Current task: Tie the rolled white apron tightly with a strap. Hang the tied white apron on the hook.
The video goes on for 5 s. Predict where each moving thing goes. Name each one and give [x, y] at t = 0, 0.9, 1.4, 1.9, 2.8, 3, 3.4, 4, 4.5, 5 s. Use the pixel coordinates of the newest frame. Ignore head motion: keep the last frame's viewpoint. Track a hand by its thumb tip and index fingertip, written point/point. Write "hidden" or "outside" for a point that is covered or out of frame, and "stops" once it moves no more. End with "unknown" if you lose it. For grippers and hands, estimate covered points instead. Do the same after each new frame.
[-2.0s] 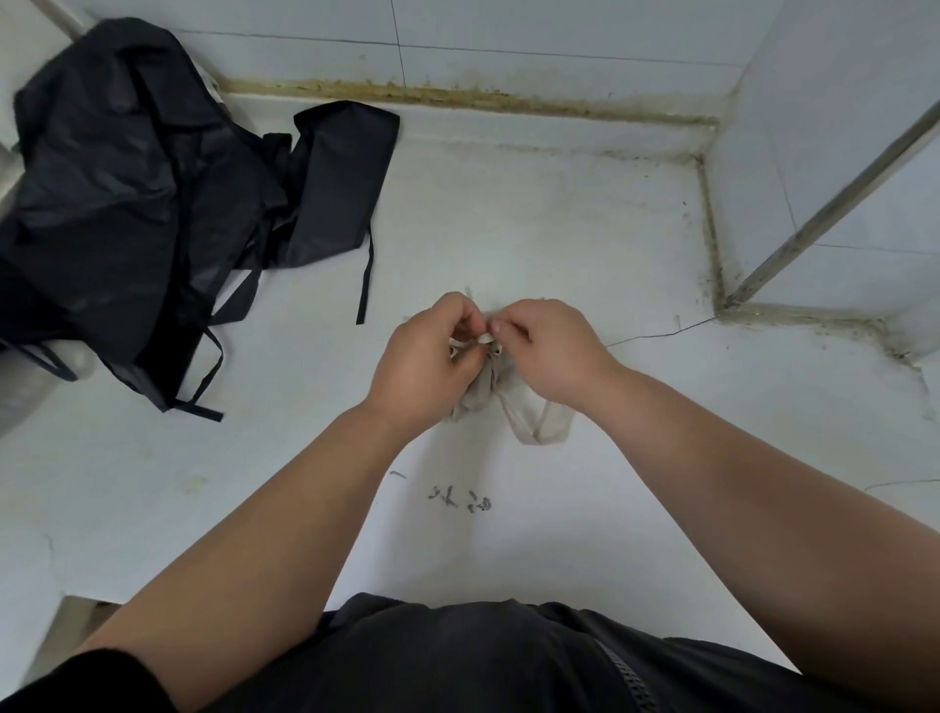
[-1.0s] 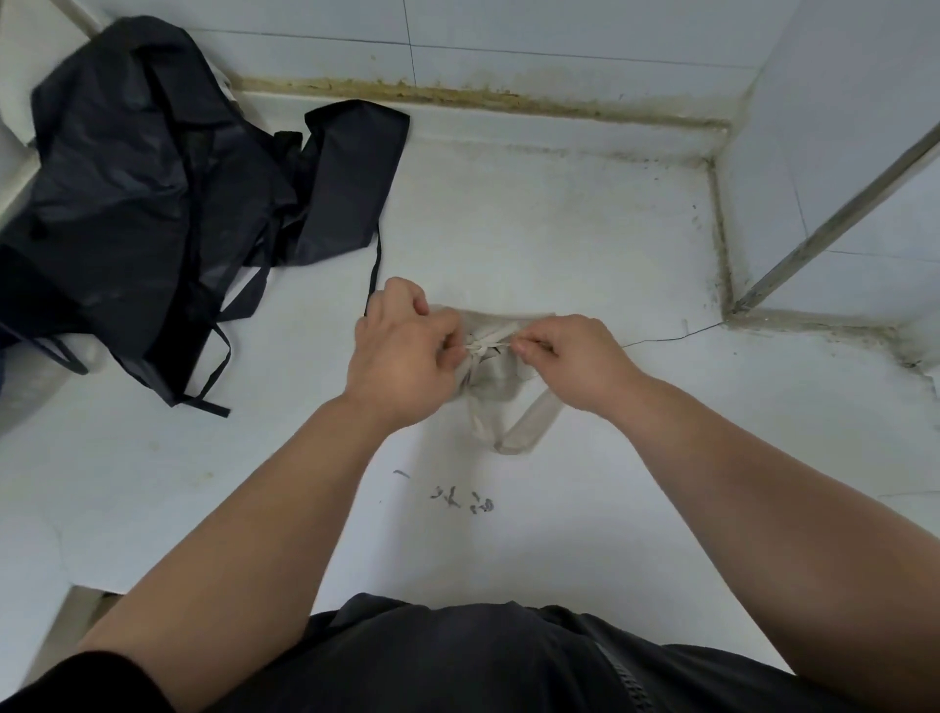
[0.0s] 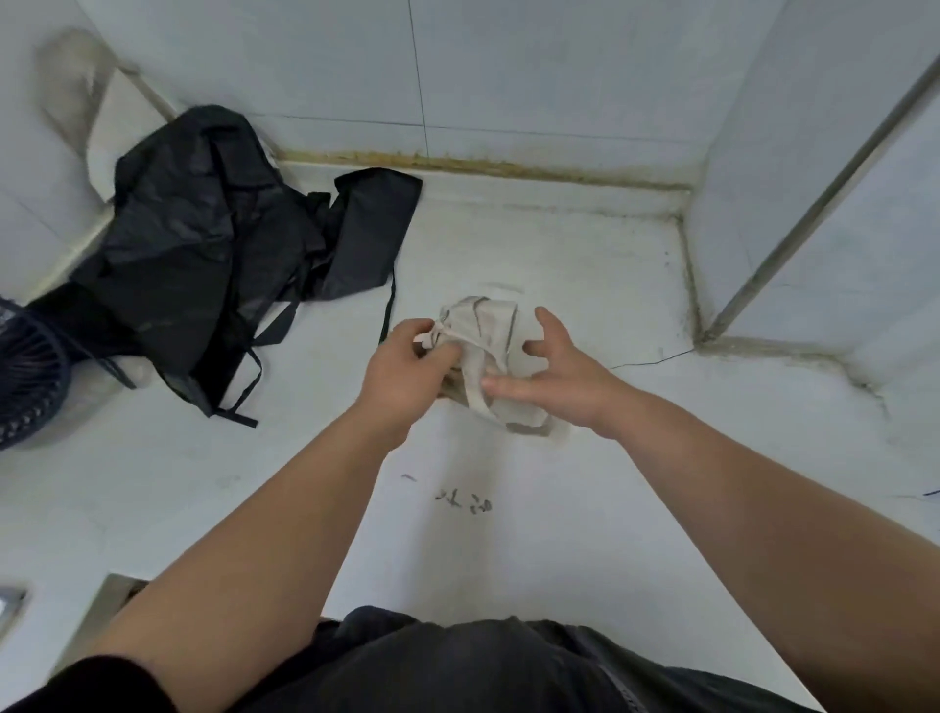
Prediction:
rolled white apron: [473, 350] [449, 524] outside hidden hidden hidden hidden hidden hidden hidden
left hand: [463, 344]/[447, 326] [432, 413]/[443, 429] [819, 588]/[798, 639] unknown
right hand: [477, 375]/[530, 306] [712, 477]/[697, 529] outside unknown

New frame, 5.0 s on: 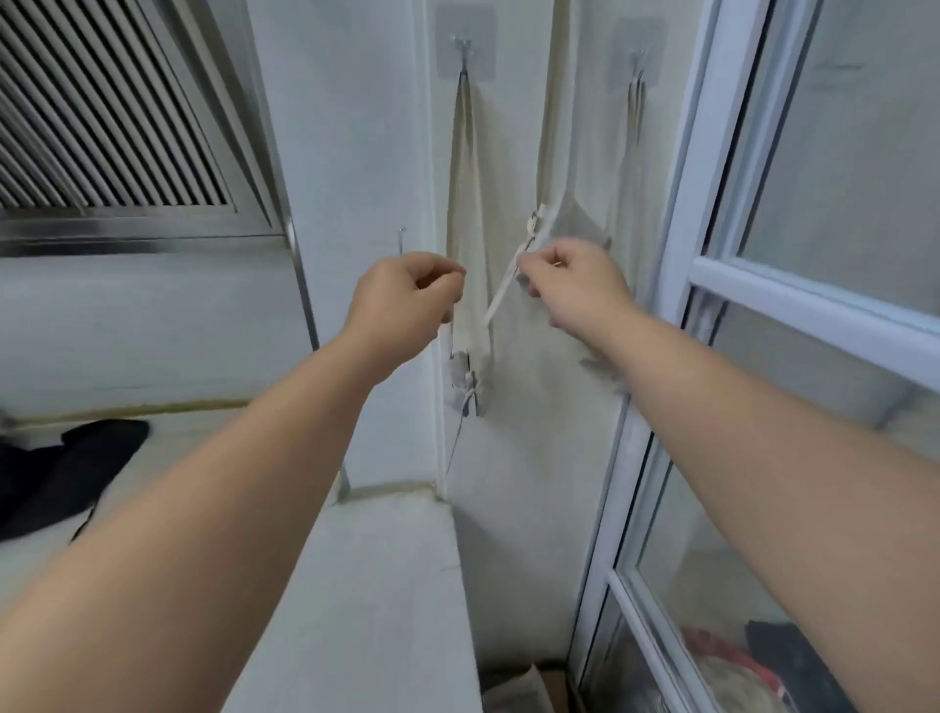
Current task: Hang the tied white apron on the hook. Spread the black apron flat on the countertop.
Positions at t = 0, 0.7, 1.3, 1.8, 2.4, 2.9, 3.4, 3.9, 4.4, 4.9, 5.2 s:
black apron with gold cooking print: outside outside outside outside outside [135, 527] [0, 610] [11, 649] outside outside outside
left hand: [453, 272]/[472, 272] outside outside outside outside outside outside outside outside outside outside
right hand: [520, 250]/[522, 270] outside outside outside outside [9, 589]/[117, 520] [13, 572]/outside [123, 541]/[148, 552] outside/[19, 628] [161, 644]/[154, 672] [226, 669]/[309, 674]

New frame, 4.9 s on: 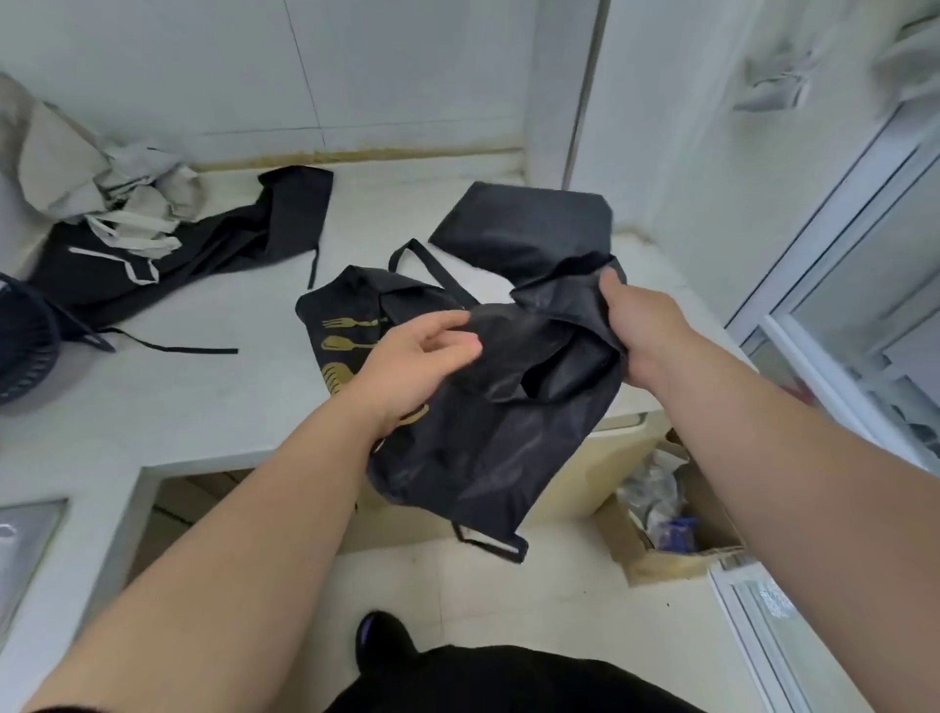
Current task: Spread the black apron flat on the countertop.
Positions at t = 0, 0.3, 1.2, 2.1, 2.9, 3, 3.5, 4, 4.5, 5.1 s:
black apron with gold cooking print: [492, 375] [508, 400] [438, 337] [560, 352] [662, 568] [638, 584] [519, 577] [477, 604] [485, 473] [446, 311]
left hand: [481, 345]/[471, 314] [445, 381]/[442, 367] [334, 311]/[345, 307] [530, 270]/[492, 218] [611, 429]/[623, 448] [577, 428]/[571, 433] [392, 428]/[397, 441] [385, 451]/[365, 454] [357, 311]/[338, 244] [340, 91]/[315, 52]
right hand: [601, 270]/[586, 296] [637, 297]/[665, 318] [523, 270]/[519, 273] [595, 313]/[597, 287] [619, 518]/[601, 511] [634, 495]/[582, 519] [690, 437]/[655, 408] [639, 447]/[607, 409] [586, 247]/[585, 200] [473, 136]/[474, 62]

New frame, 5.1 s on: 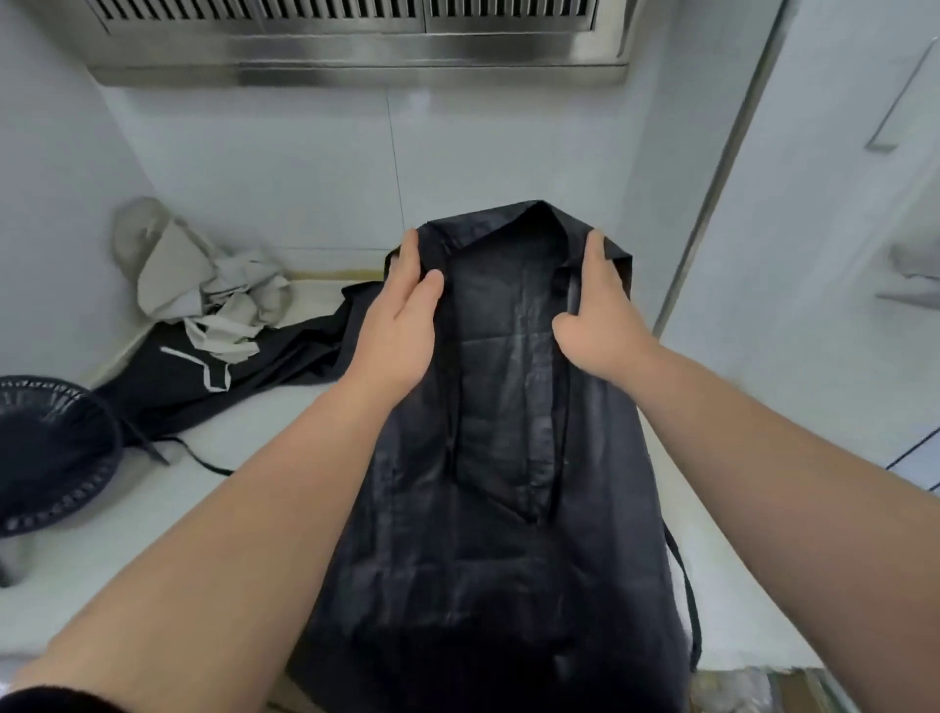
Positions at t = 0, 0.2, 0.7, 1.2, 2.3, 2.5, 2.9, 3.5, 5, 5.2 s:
black apron with gold cooking print: [507, 500] [472, 390] [470, 408] [477, 420] [457, 445] [451, 454] [439, 466] [443, 477] [500, 508] [500, 519]
left hand: [427, 273]/[409, 230] [406, 200]/[390, 174] [439, 309]/[422, 289] [454, 382]/[434, 392] [319, 482]/[298, 465] [301, 498]/[271, 484] [291, 539]/[293, 514] [270, 619]/[271, 593] [355, 667]/[372, 645] outside/[392, 638]
right hand: [561, 315]/[571, 241] [515, 236]/[525, 180] [501, 299]/[513, 285] [496, 360]/[506, 358] [394, 483]/[420, 440] [409, 490]/[423, 436] [358, 546]/[389, 490] [368, 566]/[388, 518] [458, 586]/[480, 572] [456, 588]/[467, 574]

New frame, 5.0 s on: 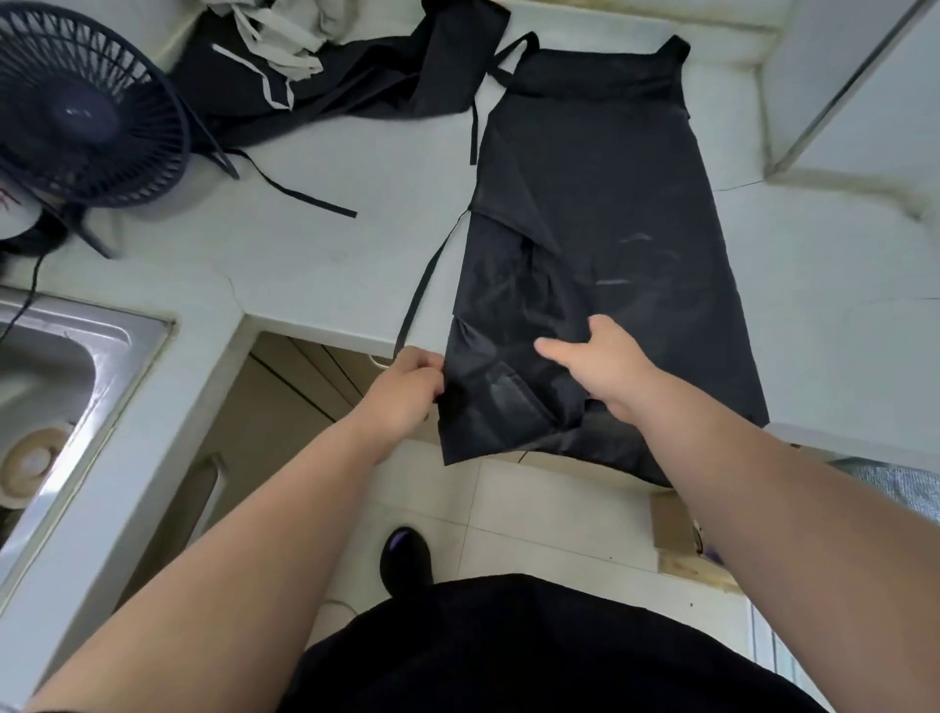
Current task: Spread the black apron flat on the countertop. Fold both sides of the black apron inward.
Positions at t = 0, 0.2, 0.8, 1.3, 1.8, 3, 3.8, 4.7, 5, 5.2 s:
black apron with gold cooking print: [602, 265] [600, 276] [594, 308] [588, 314] [591, 267] [563, 216] [558, 223] [571, 210] [585, 217] [586, 236]
left hand: [434, 383]/[448, 371] [460, 456]/[467, 369] [422, 445]/[413, 435] [351, 487]/[368, 483] [383, 465]/[395, 451] [460, 197]/[481, 182] [504, 143]/[506, 152] [498, 155]/[495, 138] [569, 218]/[570, 210] [611, 294]/[582, 260]
right hand: [540, 336]/[561, 331] [536, 338]/[545, 332] [470, 358]/[483, 314] [488, 357]/[496, 317] [529, 349]/[526, 298] [589, 177]/[615, 207] [591, 139]/[575, 158] [689, 133]/[724, 151] [730, 258]/[726, 251] [678, 295]/[667, 295]

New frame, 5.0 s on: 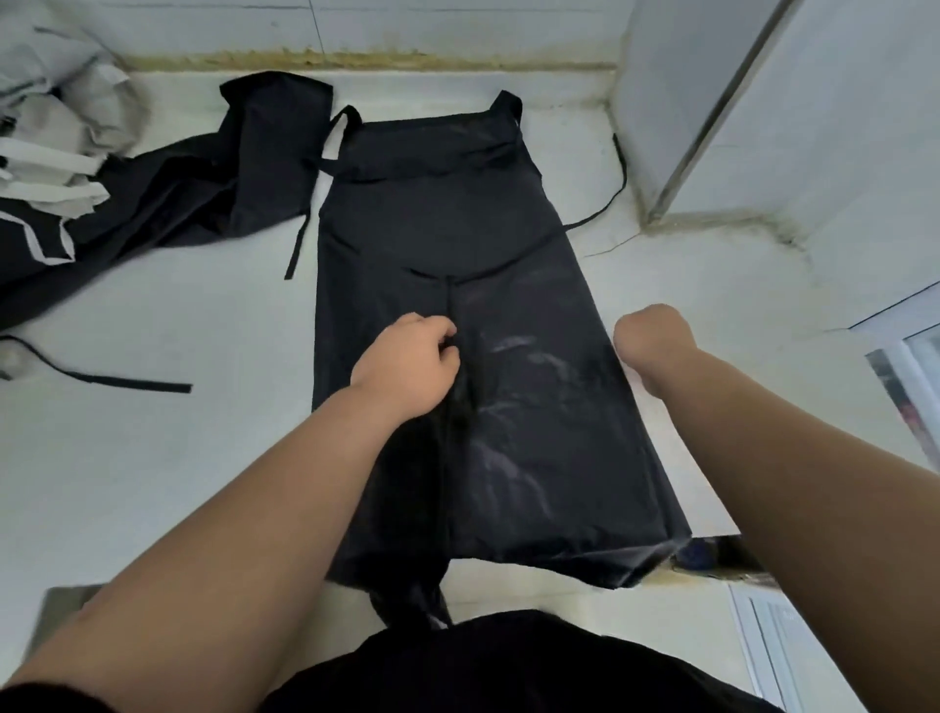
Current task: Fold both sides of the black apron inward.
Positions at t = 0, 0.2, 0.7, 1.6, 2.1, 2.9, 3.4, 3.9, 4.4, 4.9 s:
black apron with gold cooking print: [470, 331] [477, 354] [480, 369] [479, 370] [493, 377] [508, 407] [503, 435] [498, 449] [509, 440] [521, 435]
left hand: [451, 341]/[451, 322] [520, 421]/[479, 375] [511, 432]/[502, 398] [549, 463]/[505, 398] [533, 446]/[513, 384] [571, 466]/[528, 416] [577, 518]/[558, 480] [586, 546]/[564, 478] [597, 523]/[580, 474] [636, 524]/[598, 458]
right hand: [632, 340]/[627, 342] [591, 400]/[579, 398] [499, 406]/[510, 426] [629, 391]/[604, 378] [716, 375]/[779, 311] [695, 542]/[665, 504] [700, 525]/[703, 538] [736, 531]/[710, 514] [777, 513]/[755, 498] [740, 511]/[720, 429]

